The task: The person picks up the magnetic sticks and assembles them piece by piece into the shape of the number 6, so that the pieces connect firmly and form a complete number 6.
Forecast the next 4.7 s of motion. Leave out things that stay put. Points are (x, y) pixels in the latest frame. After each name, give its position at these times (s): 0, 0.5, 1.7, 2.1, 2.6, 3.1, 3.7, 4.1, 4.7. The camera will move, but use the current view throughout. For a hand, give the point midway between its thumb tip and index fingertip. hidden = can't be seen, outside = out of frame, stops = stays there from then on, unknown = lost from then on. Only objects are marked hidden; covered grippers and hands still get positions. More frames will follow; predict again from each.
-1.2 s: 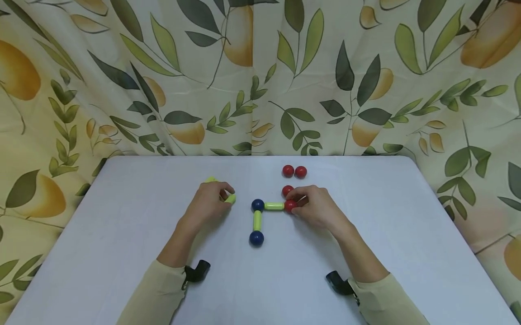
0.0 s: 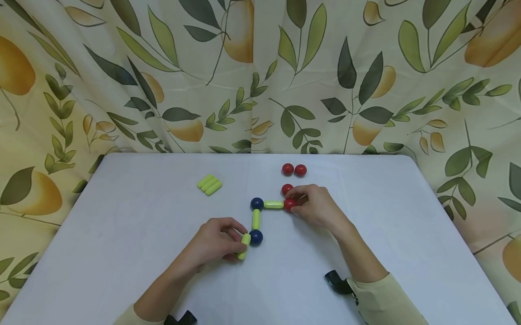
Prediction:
lime green magnetic stick: (243, 246) (254, 263) (255, 258) stops
left hand: (256, 241) (263, 258) (263, 254) (263, 254) (257, 233) (263, 204) stops

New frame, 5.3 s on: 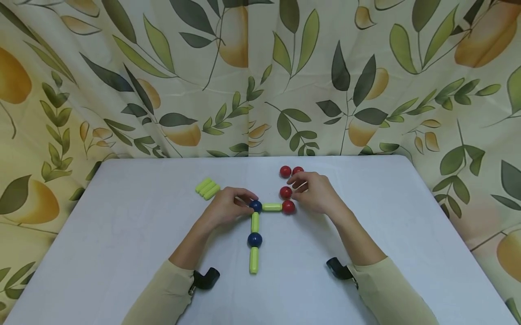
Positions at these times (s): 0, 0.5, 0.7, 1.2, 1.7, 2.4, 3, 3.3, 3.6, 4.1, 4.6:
red magnetic ball: (286, 193) (285, 193) (289, 193) (301, 201) (284, 238) (267, 274) (257, 284) (255, 285) (254, 281) stops
right hand: (299, 190) (294, 192) (297, 192) (310, 200) (293, 238) (275, 274) (264, 284) (263, 286) (262, 283) (262, 283) (273, 250)

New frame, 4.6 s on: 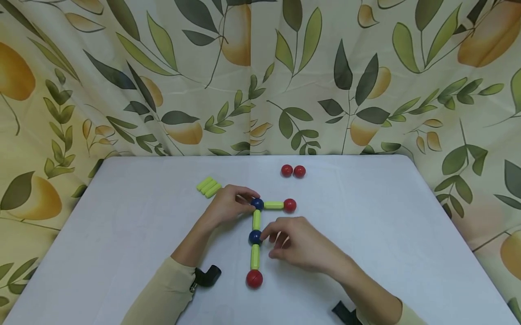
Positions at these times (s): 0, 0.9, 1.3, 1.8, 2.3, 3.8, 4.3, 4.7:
lime green magnetic stick: (213, 190) (213, 190) (213, 190) (213, 190) (215, 189) (224, 202) (238, 209) (259, 222)
left hand: (267, 203) (266, 203) (266, 203) (264, 202) (228, 188) (233, 201) (249, 211) (269, 224)
right hand: (275, 249) (299, 199) (299, 203) stops

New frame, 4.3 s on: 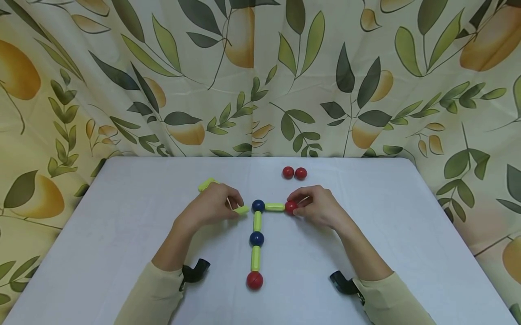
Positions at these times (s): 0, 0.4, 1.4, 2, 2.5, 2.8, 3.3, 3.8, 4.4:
lime green magnetic stick: (239, 210) (260, 223) (276, 238) stops
left hand: (250, 213) (270, 225) (286, 240) (286, 244) (287, 244) (286, 243) (287, 242) (280, 224) (238, 194)

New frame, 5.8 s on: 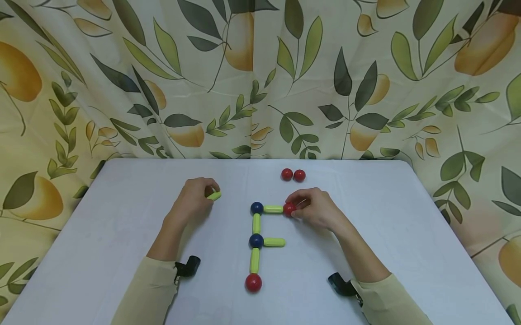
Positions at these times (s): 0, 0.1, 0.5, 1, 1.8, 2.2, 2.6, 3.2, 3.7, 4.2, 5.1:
lime green magnetic stick: (213, 196) (215, 198) (225, 202) (238, 212) (264, 238) (274, 251) (279, 268) (280, 279) (278, 284) (276, 285) (273, 287)
left hand: (223, 196) (225, 198) (236, 202) (249, 213) (276, 239) (285, 252) (289, 268) (290, 279) (289, 284) (287, 285) (285, 287)

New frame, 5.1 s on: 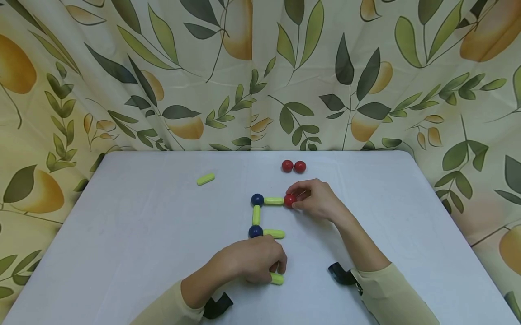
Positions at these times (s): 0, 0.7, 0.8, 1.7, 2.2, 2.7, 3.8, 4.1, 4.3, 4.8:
left hand: (286, 278) (288, 275) (288, 274) (290, 274) (290, 259) (272, 217) (266, 204) stops
right hand: (300, 200) (300, 200) (300, 200) (300, 199) (300, 199) (300, 199) (299, 199) (300, 198) (302, 197) (310, 179)

